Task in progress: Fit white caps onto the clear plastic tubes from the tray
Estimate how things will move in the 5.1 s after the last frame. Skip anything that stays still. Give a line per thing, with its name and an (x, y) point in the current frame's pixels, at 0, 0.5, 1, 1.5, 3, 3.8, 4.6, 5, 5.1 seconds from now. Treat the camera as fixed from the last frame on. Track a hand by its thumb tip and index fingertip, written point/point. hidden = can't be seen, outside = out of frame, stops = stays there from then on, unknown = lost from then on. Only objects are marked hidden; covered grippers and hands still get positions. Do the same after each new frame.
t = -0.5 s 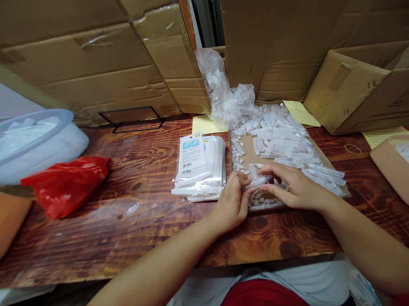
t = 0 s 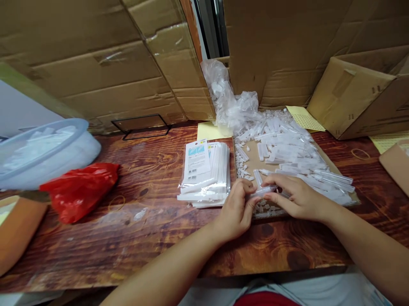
clear plastic tube: (261, 191) (263, 193) (264, 191) (264, 193) (255, 185) (254, 183) (253, 186) stops
left hand: (256, 197)/(256, 195) (259, 199)/(265, 191) (260, 197)/(261, 196) (260, 197)/(260, 196) (259, 206)/(265, 205) (257, 203)/(261, 204) (247, 198)/(257, 181) (234, 189)/(240, 189) (234, 190)/(240, 190)
right hand: (265, 194)/(263, 192) (269, 196)/(263, 193) (267, 195)/(263, 194) (267, 193)/(264, 192) (252, 149)/(253, 143) (247, 136)/(242, 137) (243, 208)/(243, 208) (242, 193)/(242, 184) (244, 190)/(242, 183)

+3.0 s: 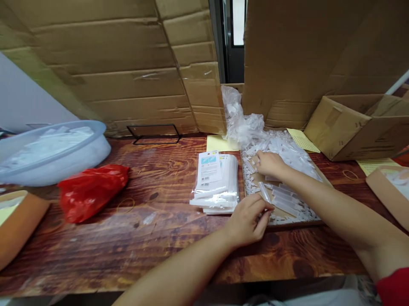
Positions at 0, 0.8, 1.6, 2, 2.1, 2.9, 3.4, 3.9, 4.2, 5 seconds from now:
clear plastic tube: (265, 193) (264, 191) (263, 193) (262, 194) (260, 192) (247, 193) (254, 193) (255, 193) (256, 195) (255, 198)
left hand: (269, 211)/(274, 211) (267, 209)/(270, 210) (258, 204)/(268, 188) (245, 196)/(250, 196) (244, 197)/(251, 197) (255, 189)/(248, 197) (262, 195)/(256, 194) (261, 194)/(261, 191) stops
right hand: (258, 162)/(258, 157) (253, 150)/(249, 150) (258, 210)/(256, 212) (255, 199)/(253, 191) (256, 196)/(254, 190) (266, 188)/(264, 190) (264, 189)/(258, 190) (271, 183)/(272, 180) (270, 187)/(273, 185) (268, 189)/(270, 190)

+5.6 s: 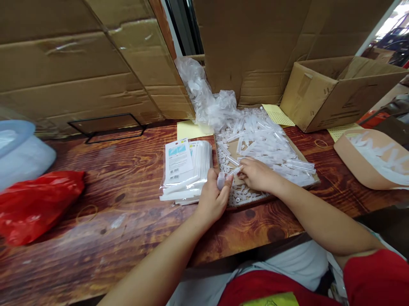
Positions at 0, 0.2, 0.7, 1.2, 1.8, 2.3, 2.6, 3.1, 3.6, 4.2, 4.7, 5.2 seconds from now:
clear plastic tube: (235, 172) (233, 172) (232, 182) (235, 189) (230, 177) (226, 183) (225, 180) (226, 183) (229, 185) (227, 183) (225, 185) (235, 204)
left hand: (229, 176)/(223, 179) (230, 176)/(228, 178) (235, 182)/(239, 179) (238, 185)/(239, 186) (229, 179)/(229, 176) (229, 181)/(226, 174) (230, 180)/(223, 182) (233, 182)/(225, 183) (236, 184)/(229, 182) (232, 184)/(227, 184) (234, 186)/(228, 187) (231, 190)/(236, 185)
right hand: (241, 174)/(240, 179) (245, 169)/(240, 169) (241, 178)/(235, 183) (237, 187)/(242, 182) (221, 169)/(231, 170) (224, 143)/(219, 137) (239, 141)/(238, 136) (247, 167)/(246, 160) (241, 173)/(246, 180) (241, 181)/(248, 178) (242, 182)/(237, 179) (237, 176)/(248, 184)

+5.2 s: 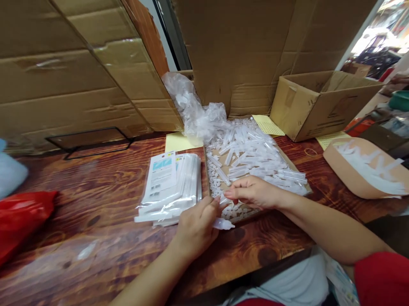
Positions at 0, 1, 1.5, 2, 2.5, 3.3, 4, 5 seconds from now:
clear plastic tube: (224, 201) (216, 199) (216, 193) (224, 197) (228, 197) (223, 201) (219, 206) hidden
left hand: (219, 208)/(225, 203) (213, 203)/(213, 206) (215, 200)/(217, 196) (221, 203)/(222, 203) (220, 205)/(220, 204) (220, 205)/(220, 206) (209, 194)/(213, 206) (208, 196)/(207, 188)
right hand: (222, 194)/(237, 202) (219, 147)/(218, 147) (218, 143)/(220, 142) (228, 202)/(229, 196) (229, 195)/(232, 196) (230, 201)/(224, 199) (222, 210)/(221, 209) (258, 151)/(258, 139)

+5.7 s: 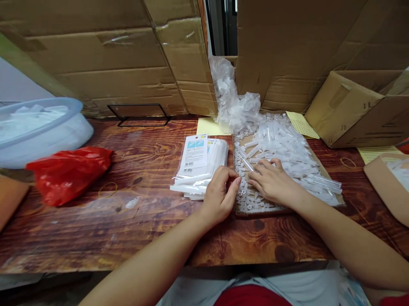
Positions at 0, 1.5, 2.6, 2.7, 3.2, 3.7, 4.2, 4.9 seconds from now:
clear plastic tube: hidden hidden (244, 155) (229, 172) (233, 169) (226, 176) (232, 180) (238, 185)
left hand: (238, 178)/(239, 183) (249, 192)/(259, 180) (233, 171)/(237, 162) (238, 175)/(241, 168) (240, 174)/(241, 162) (239, 174)/(232, 177) (246, 181)/(245, 181) (247, 189)/(251, 183)
right hand: (249, 180)/(250, 178) (256, 196)/(250, 200) (247, 169)/(251, 170) (241, 192)/(244, 192) (250, 184)/(248, 188) (252, 179)/(247, 181) (258, 174)/(250, 175) (256, 182)/(257, 185)

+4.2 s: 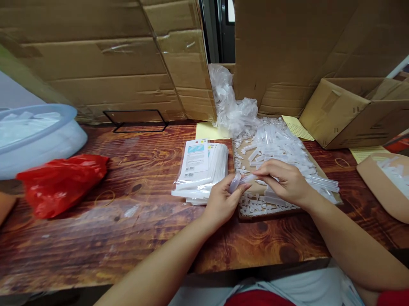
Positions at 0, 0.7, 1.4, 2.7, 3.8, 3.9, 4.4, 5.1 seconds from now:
clear plastic tube: (235, 183) (241, 188) (246, 192) (241, 189) (242, 189) (243, 191) (242, 193) (239, 186)
clear plastic tube: hidden hidden hidden (257, 186) (257, 190) (258, 190) (257, 190) (271, 133)
left hand: (249, 183)/(247, 184) (250, 191)/(253, 185) (252, 191)/(256, 179) (249, 191)/(245, 191) (251, 192)/(246, 193) (251, 193)/(245, 194) (250, 195)/(245, 197) (245, 185)/(243, 185)
right hand: (261, 176)/(253, 177) (259, 184)/(259, 187) (241, 141)/(240, 144) (262, 185)/(260, 182) (261, 192)/(255, 188) (262, 191)/(256, 190) (262, 192)/(254, 191) (276, 134)/(277, 130)

